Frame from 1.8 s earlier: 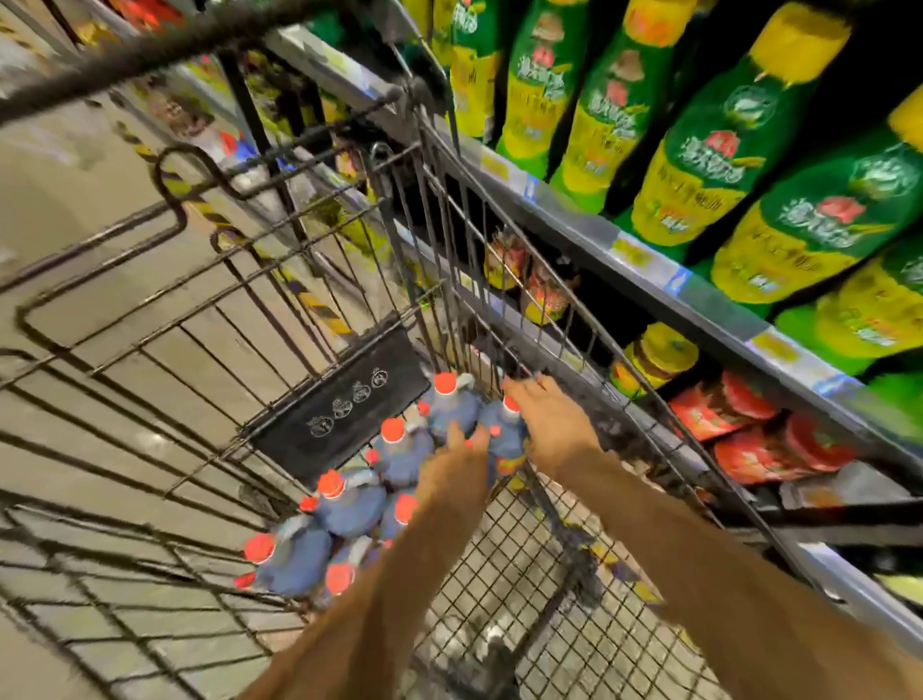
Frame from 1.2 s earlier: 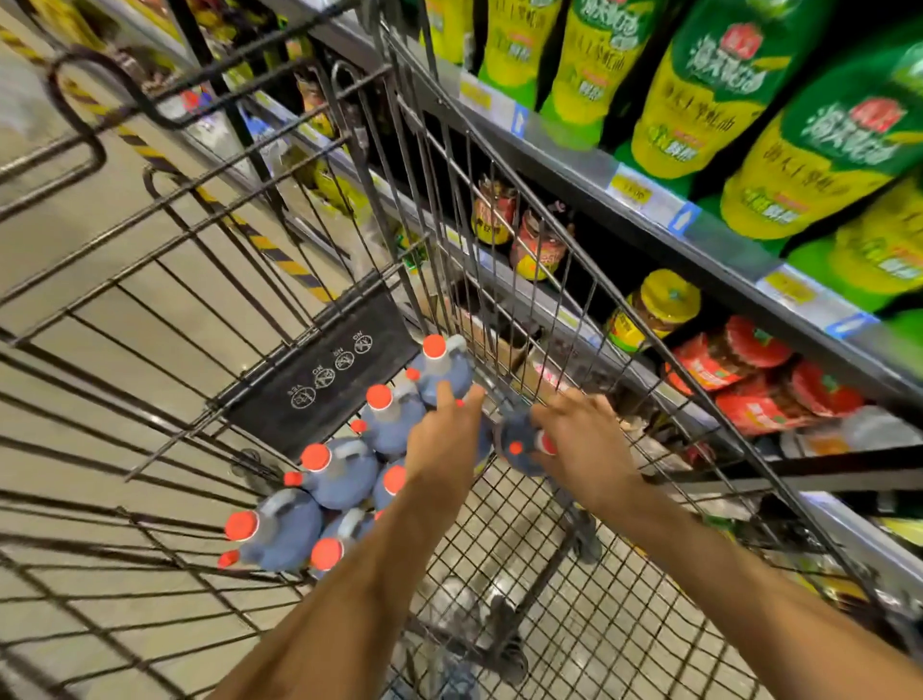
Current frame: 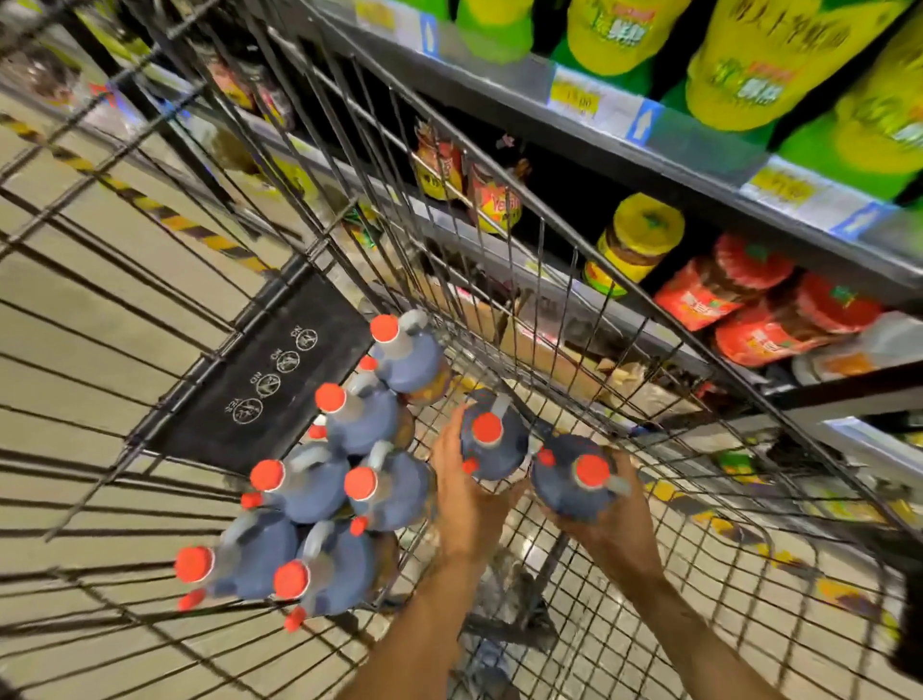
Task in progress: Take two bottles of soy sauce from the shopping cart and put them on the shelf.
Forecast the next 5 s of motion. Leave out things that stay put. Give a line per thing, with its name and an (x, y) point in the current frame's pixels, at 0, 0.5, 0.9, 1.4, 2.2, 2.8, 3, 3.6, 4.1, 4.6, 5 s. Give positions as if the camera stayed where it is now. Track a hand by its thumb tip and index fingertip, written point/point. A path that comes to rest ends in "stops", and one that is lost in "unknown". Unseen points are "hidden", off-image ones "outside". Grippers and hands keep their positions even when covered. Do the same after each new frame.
red-capped dark sauce jug: (493, 440) (520, 435) (604, 661) hidden hidden hidden hidden hidden hidden hidden hidden
red-capped dark sauce jug: (574, 478) (615, 487) outside hidden hidden hidden hidden hidden hidden hidden hidden
left hand: (521, 477)/(476, 430) (553, 472)/(507, 422) outside/(587, 558) unknown
right hand: (548, 512)/(573, 461) (577, 528)/(612, 456) outside/(922, 683) unknown

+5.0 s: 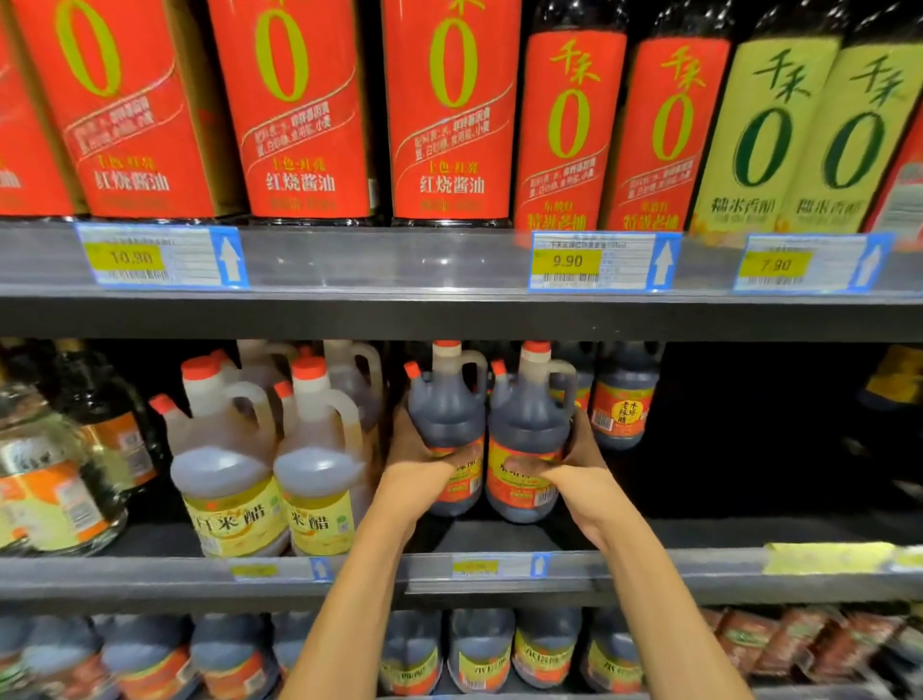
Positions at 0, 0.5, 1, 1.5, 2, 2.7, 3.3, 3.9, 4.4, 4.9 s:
red-capped dark sauce jug: (447, 433) (445, 414) (441, 406) (449, 412) (442, 443) stops
red-capped dark sauce jug: (526, 437) (519, 423) (514, 422) (512, 421) (521, 437) stops
left hand: (479, 447)/(447, 421) (460, 425)/(403, 401) (461, 433)/(400, 406) (473, 448)/(401, 404) (475, 553)/(438, 502) outside/(379, 611) unknown
right hand: (506, 470)/(537, 407) (518, 455)/(541, 410) (494, 440)/(536, 407) (497, 441)/(529, 405) (555, 538)/(567, 482) outside/(555, 611) unknown

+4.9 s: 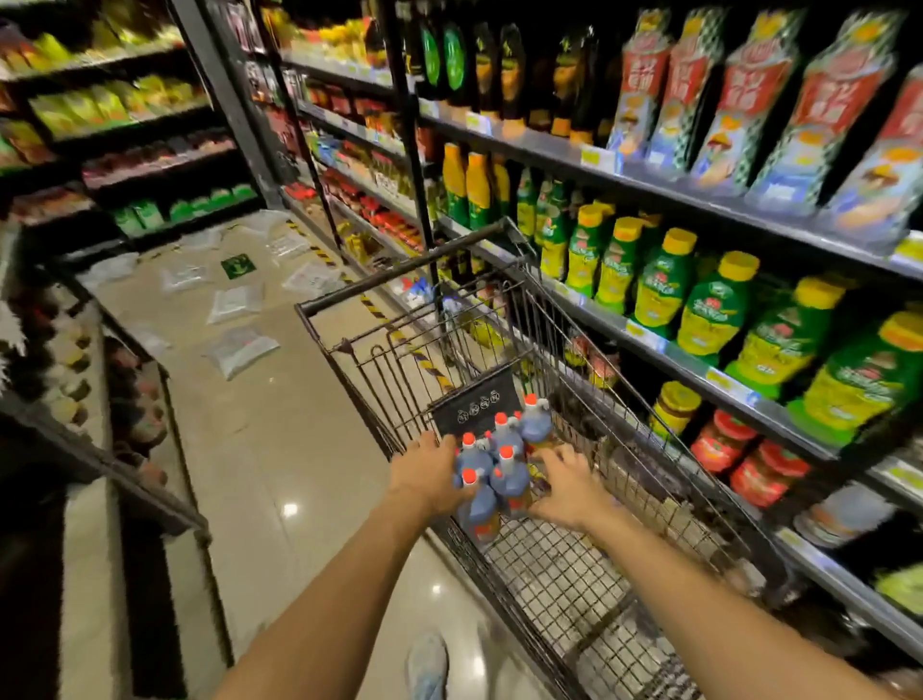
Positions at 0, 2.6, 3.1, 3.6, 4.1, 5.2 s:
red-capped dark sauce jug: (479, 508) (553, 483) (556, 399) (574, 404) outside hidden
red-capped dark sauce jug: (511, 479) (596, 501) (605, 448) (654, 533) hidden hidden
left hand: (478, 488)/(452, 448) (549, 500)/(553, 479) (569, 415)/(581, 403) (584, 433)/(644, 393) unknown
right hand: (514, 509)/(530, 451) (569, 506)/(598, 488) (580, 434)/(627, 428) (623, 490)/(734, 489) unknown

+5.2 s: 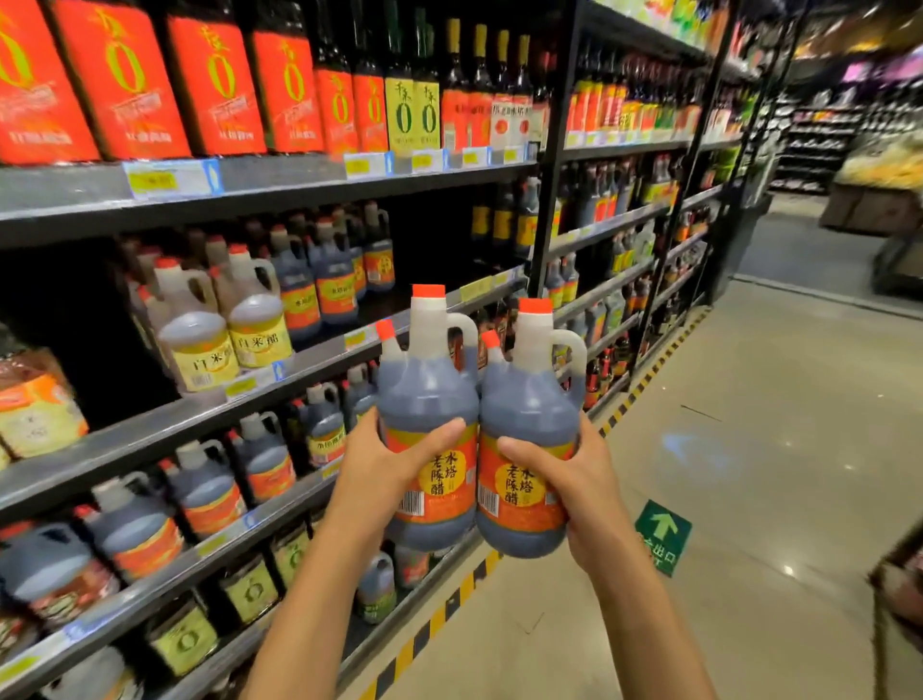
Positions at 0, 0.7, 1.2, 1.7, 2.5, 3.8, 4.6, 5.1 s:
red-capped dark sauce jug: (428, 430) (483, 295) (423, 252) (401, 263) (378, 265) stops
red-capped dark sauce jug: (528, 440) (538, 286) (470, 231) (442, 245) (418, 254) (406, 256) (421, 248) (421, 248)
left hand: (461, 429)/(436, 393) (504, 288)/(477, 279) (445, 260)/(412, 237) (424, 267)/(383, 254) (387, 271)/(355, 258) (384, 279)/(361, 288) (408, 312)/(367, 296) (419, 372)/(366, 366)
right hand: (503, 445)/(527, 394) (523, 297)/(518, 279) (461, 254)/(466, 225) (434, 265)/(432, 242) (414, 268)/(410, 254) (402, 267)/(402, 251) (430, 294)/(418, 272) (437, 345)/(407, 314)

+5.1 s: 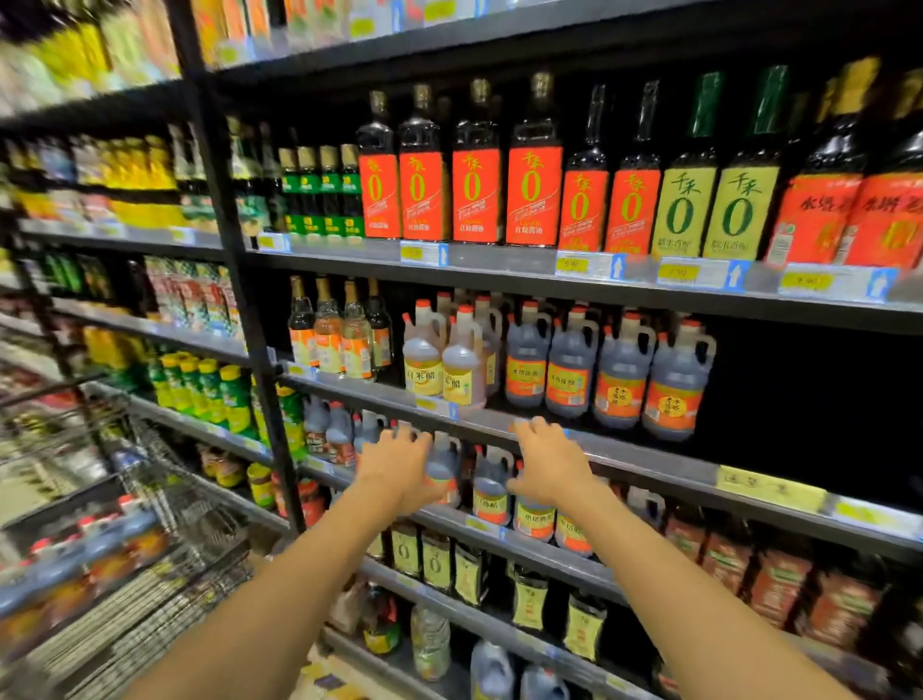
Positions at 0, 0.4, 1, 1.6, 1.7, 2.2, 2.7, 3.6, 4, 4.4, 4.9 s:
red-capped dark sauce jug: hidden (104, 555) (104, 555) (104, 555) (104, 555) (104, 555) (104, 555) (103, 556) (119, 554) (141, 565) (142, 571)
red-capped dark sauce jug: hidden (143, 531) (143, 531) (143, 531) (143, 531) (143, 531) (143, 531) (144, 537) (161, 562) (169, 572) (168, 575)
left hand: (451, 481)/(423, 438) (239, 561)/(205, 515) outside outside outside outside (11, 511)/(26, 494) (93, 530)/(98, 529) (107, 533)/(117, 526) (121, 558)/(136, 531) (135, 543)/(142, 550)
right hand: (506, 478)/(516, 428) (297, 544)/(308, 480) (3, 621)/(28, 556) (26, 527)/(39, 493) (23, 520)/(38, 488) (23, 516)/(61, 489) (67, 505)/(99, 486) (122, 514)/(131, 511) (141, 539)/(147, 536) (131, 554)/(172, 533) (128, 564)/(168, 535)

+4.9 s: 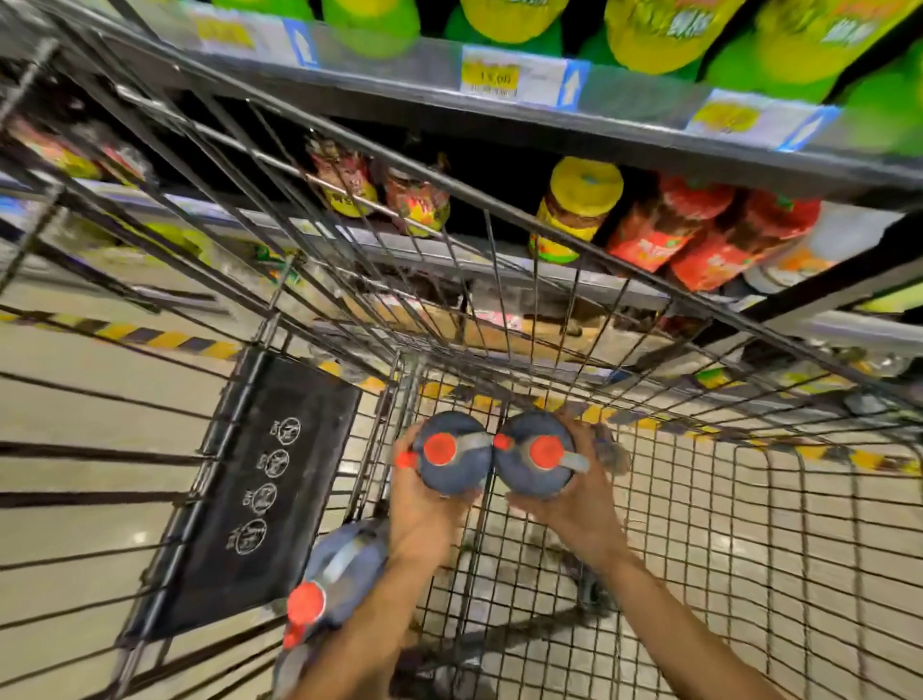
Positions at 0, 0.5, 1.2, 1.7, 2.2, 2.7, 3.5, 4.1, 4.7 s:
red-capped dark sauce jug: (451, 455) (475, 445) hidden hidden hidden hidden hidden hidden hidden
red-capped dark sauce jug: (535, 455) (588, 471) hidden hidden hidden hidden hidden hidden hidden
left hand: (441, 440)/(463, 445) (515, 504)/(461, 423) unknown
right hand: (505, 499)/(544, 415) (559, 554)/(596, 447) unknown

